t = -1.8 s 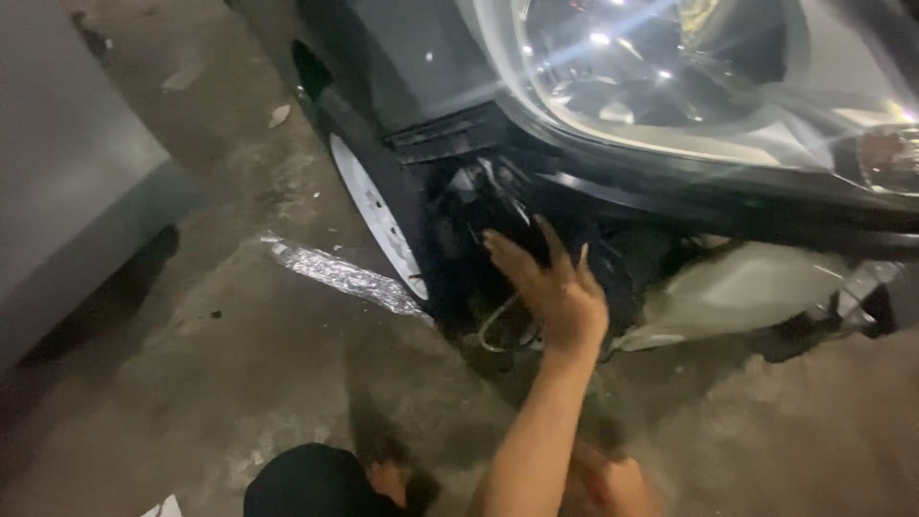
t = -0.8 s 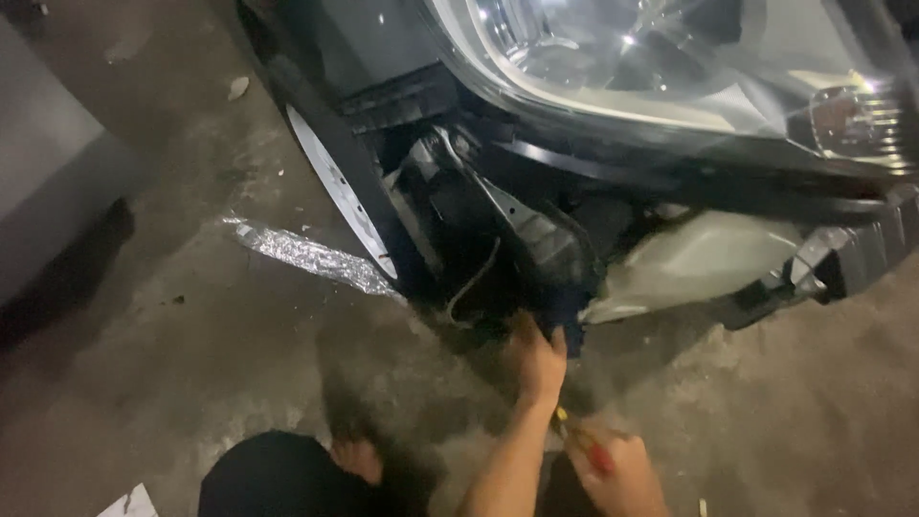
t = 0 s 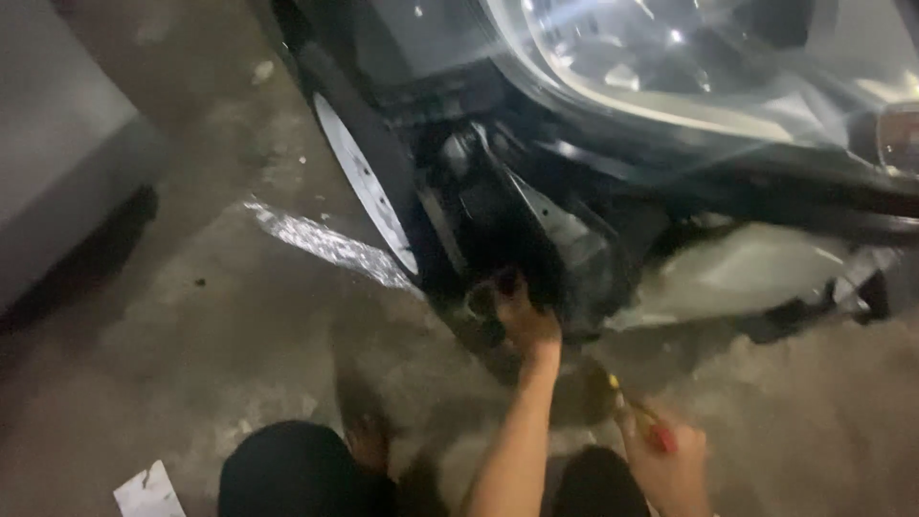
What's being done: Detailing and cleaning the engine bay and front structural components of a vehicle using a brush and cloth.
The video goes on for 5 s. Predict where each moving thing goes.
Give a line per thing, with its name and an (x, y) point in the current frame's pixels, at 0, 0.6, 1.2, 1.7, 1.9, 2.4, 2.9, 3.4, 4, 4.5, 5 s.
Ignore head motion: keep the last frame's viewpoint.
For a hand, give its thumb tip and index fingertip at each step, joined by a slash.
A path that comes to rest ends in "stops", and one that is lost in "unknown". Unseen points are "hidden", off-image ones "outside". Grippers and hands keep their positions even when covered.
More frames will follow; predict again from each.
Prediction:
dark blue cloth: (514, 294) (521, 309) (435, 176) (320, 186) (321, 168) (323, 157) (311, 153) (311, 121) (366, 134) (490, 121) (392, 192)
yellow paintbrush with red tip: (632, 402) (615, 352) (585, 251) (504, 205) (422, 226) (407, 205) (368, 159) (394, 195) (553, 233) (715, 265) (792, 273)
left hand: (537, 288)/(520, 264) (548, 313)/(548, 303) (432, 211)/(436, 211) (318, 194)/(317, 208) (331, 191)/(331, 211) (336, 186)/(333, 207) (330, 181)/(325, 198) (317, 156)/(296, 136) (380, 159)/(350, 126) (471, 179)/(483, 121) (355, 189)/(366, 213)
right hand: (619, 415)/(625, 431) (614, 354)/(615, 352) (590, 268)/(594, 244) (485, 224)/(492, 193) (424, 261)/(424, 228) (407, 209)/(414, 196) (357, 169)/(365, 162) (394, 231)/(393, 208) (568, 255)/(580, 230) (712, 266)/(711, 243) (766, 277)/(765, 272)

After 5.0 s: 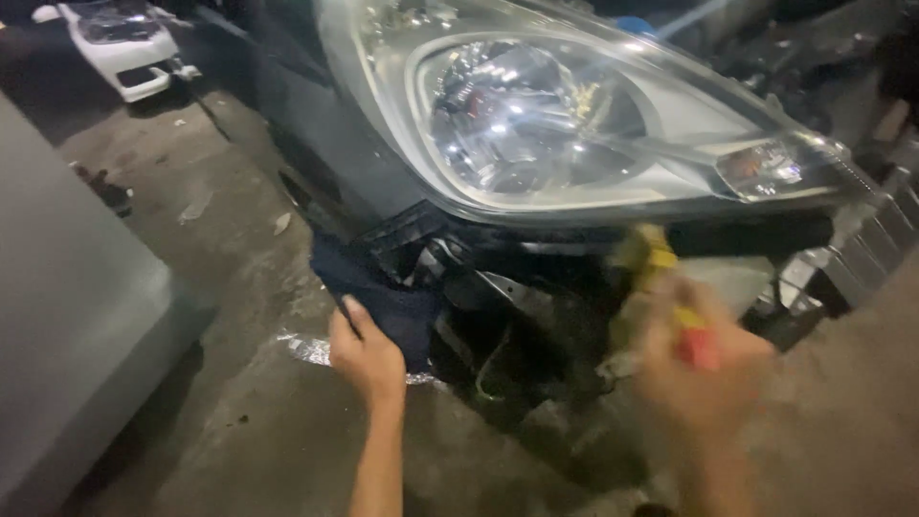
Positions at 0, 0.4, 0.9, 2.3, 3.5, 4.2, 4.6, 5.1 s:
dark blue cloth: (381, 297) (405, 269) (652, 229) (512, 214) (584, 214) (760, 233) (639, 226) (612, 289)
yellow paintbrush with red tip: (669, 287) (821, 272) (848, 269) (741, 272) (753, 280) outside (669, 333) (666, 333)
left hand: (351, 303)/(365, 319) (420, 279)/(382, 267) (668, 257)/(693, 233) (475, 276)/(492, 242) (541, 263)/(558, 237) (684, 257)/(730, 247) (577, 257)/(612, 244) (580, 327)/(595, 296)
right hand: (651, 295)/(654, 291) (805, 265)/(805, 284) (843, 267)/(836, 264) (730, 300)/(725, 293) (754, 288)/(741, 295) outside (670, 368)/(664, 347) (674, 413)/(656, 358)

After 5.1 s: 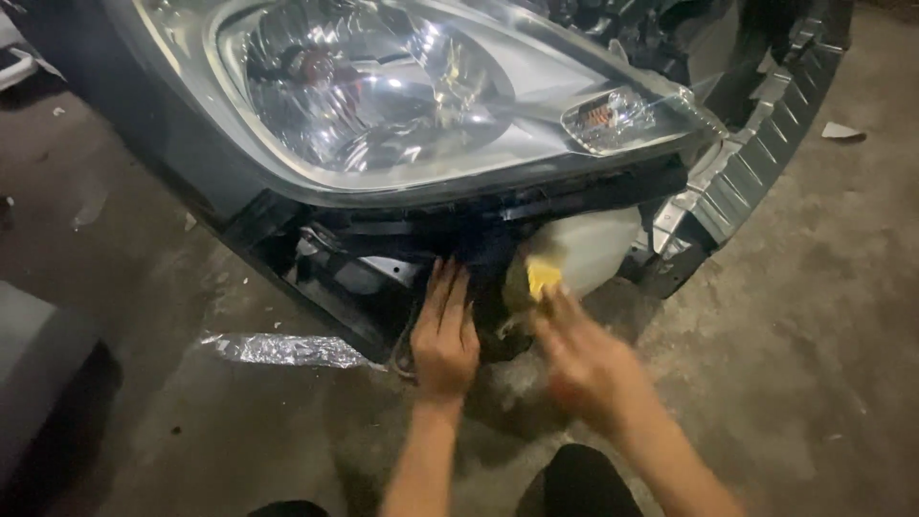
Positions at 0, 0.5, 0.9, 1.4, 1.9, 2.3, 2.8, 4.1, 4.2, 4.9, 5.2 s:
dark blue cloth: (481, 258) (523, 248) (614, 212) (549, 270) (637, 241) (641, 248) (562, 262) (588, 258) (593, 270) (546, 277) (539, 265)
yellow paintbrush with red tip: (550, 292) (633, 294) (607, 340) (597, 350) (545, 366) (565, 362) (659, 324) (677, 363) (676, 355) (589, 315) (559, 344)
left hand: (455, 302)/(464, 269) (536, 293)/(532, 259) (570, 248)/(608, 230) (537, 314)/(551, 291) (563, 272)/(617, 263) (558, 257)/(626, 247) (523, 299)/(544, 270) (609, 284)/(650, 266) (603, 292)/(638, 272) (520, 305)/(524, 273) (508, 307)/(505, 268)
right hand: (564, 367)/(540, 318) (626, 336)/(627, 308) (624, 351)/(615, 348) (609, 363)/(603, 352) (557, 386)/(555, 386) (580, 360)/(584, 376) (641, 352)/(633, 358) (695, 357)/(681, 354) (696, 353)/(683, 347) (580, 320)/(583, 309) (552, 322)/(559, 322)

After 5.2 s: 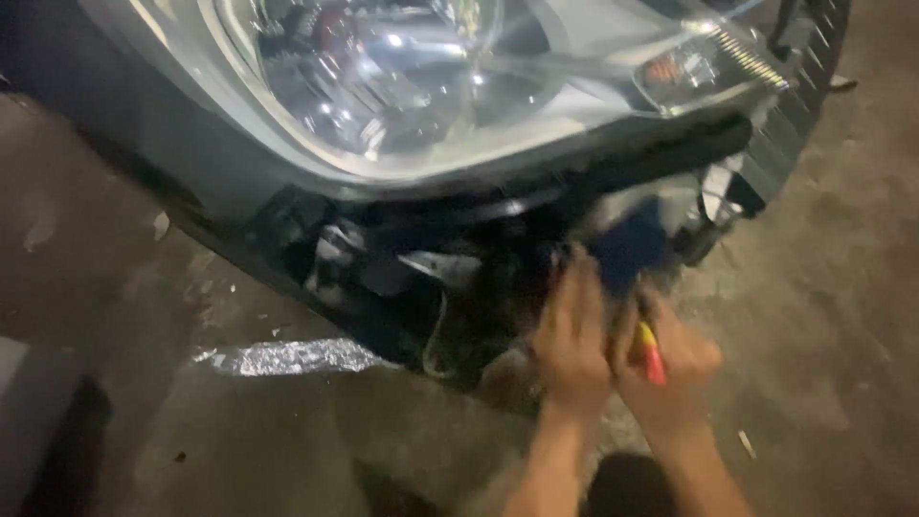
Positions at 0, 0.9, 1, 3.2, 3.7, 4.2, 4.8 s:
dark blue cloth: (622, 248) outside outside outside outside outside outside
yellow paintbrush with red tip: (643, 333) hidden hidden hidden hidden outside outside
left hand: (585, 298)/(582, 255) outside outside (653, 19)/outside outside outside/(632, 19) outside

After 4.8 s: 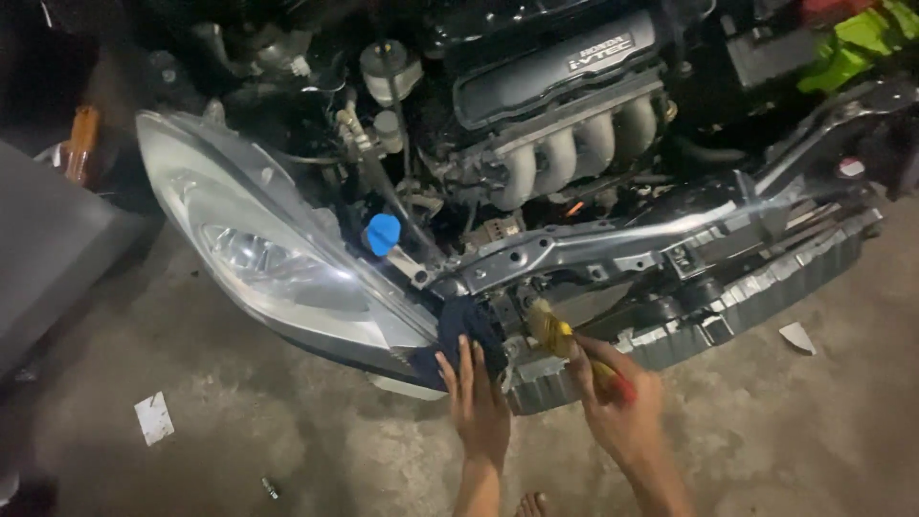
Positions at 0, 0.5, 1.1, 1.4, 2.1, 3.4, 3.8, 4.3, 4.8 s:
dark blue cloth: (461, 339) (504, 320) (530, 337) (528, 346) (512, 349) (531, 374) (530, 383) (453, 439) (465, 430)
yellow paintbrush with red tip: (574, 352) (632, 333) (700, 347) (643, 347) (572, 390) (550, 399) (546, 396) (538, 414) (530, 423)
left hand: (489, 376)/(476, 345) (515, 385)/(519, 333) (546, 383)/(544, 344) (544, 393)/(532, 362) (495, 386)/(508, 357) (509, 407)/(525, 385) (505, 410)/(530, 391) (465, 458)/(449, 453) (477, 450)/(461, 435)
right hand: (574, 352)/(568, 344) (635, 337)/(626, 330) (709, 347)/(693, 344) (642, 364)/(635, 343) (581, 393)/(575, 390) (564, 404)/(551, 392) (555, 399)/(554, 394) (542, 414)/(542, 419) (530, 419)/(535, 428)

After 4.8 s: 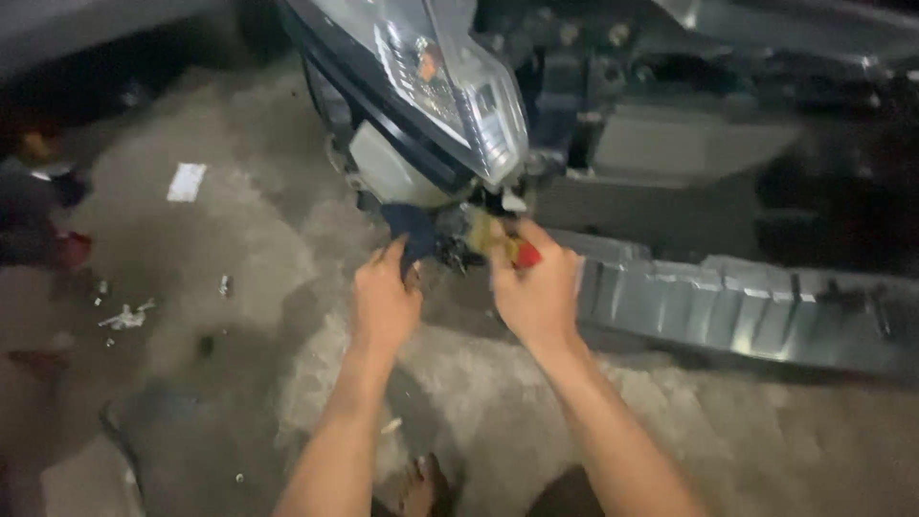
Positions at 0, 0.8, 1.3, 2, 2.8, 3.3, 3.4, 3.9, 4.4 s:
dark blue cloth: (411, 231) (418, 222) (500, 243) (494, 235) (467, 253) (508, 241) (552, 248) (428, 249) (415, 235)
yellow paintbrush with red tip: (498, 241) (585, 263) (679, 270) (679, 266) (679, 278) (678, 266) (680, 270) (552, 286) (576, 313)
left hand: (409, 265)/(402, 240) (429, 252)/(413, 225) (534, 286)/(516, 244) (492, 262)/(485, 227) (496, 289)/(478, 232) (541, 269)/(525, 228) (577, 287)/(575, 246) (450, 289)/(434, 254) (432, 250)/(416, 237)
right hand: (502, 235)/(502, 256) (591, 267)/(582, 270) (672, 288)/(668, 265) (682, 288)/(673, 268) (685, 299)/(678, 278) (685, 291)/(679, 270) (688, 294)/(682, 270) (551, 297)/(544, 287) (576, 333)/(579, 314)

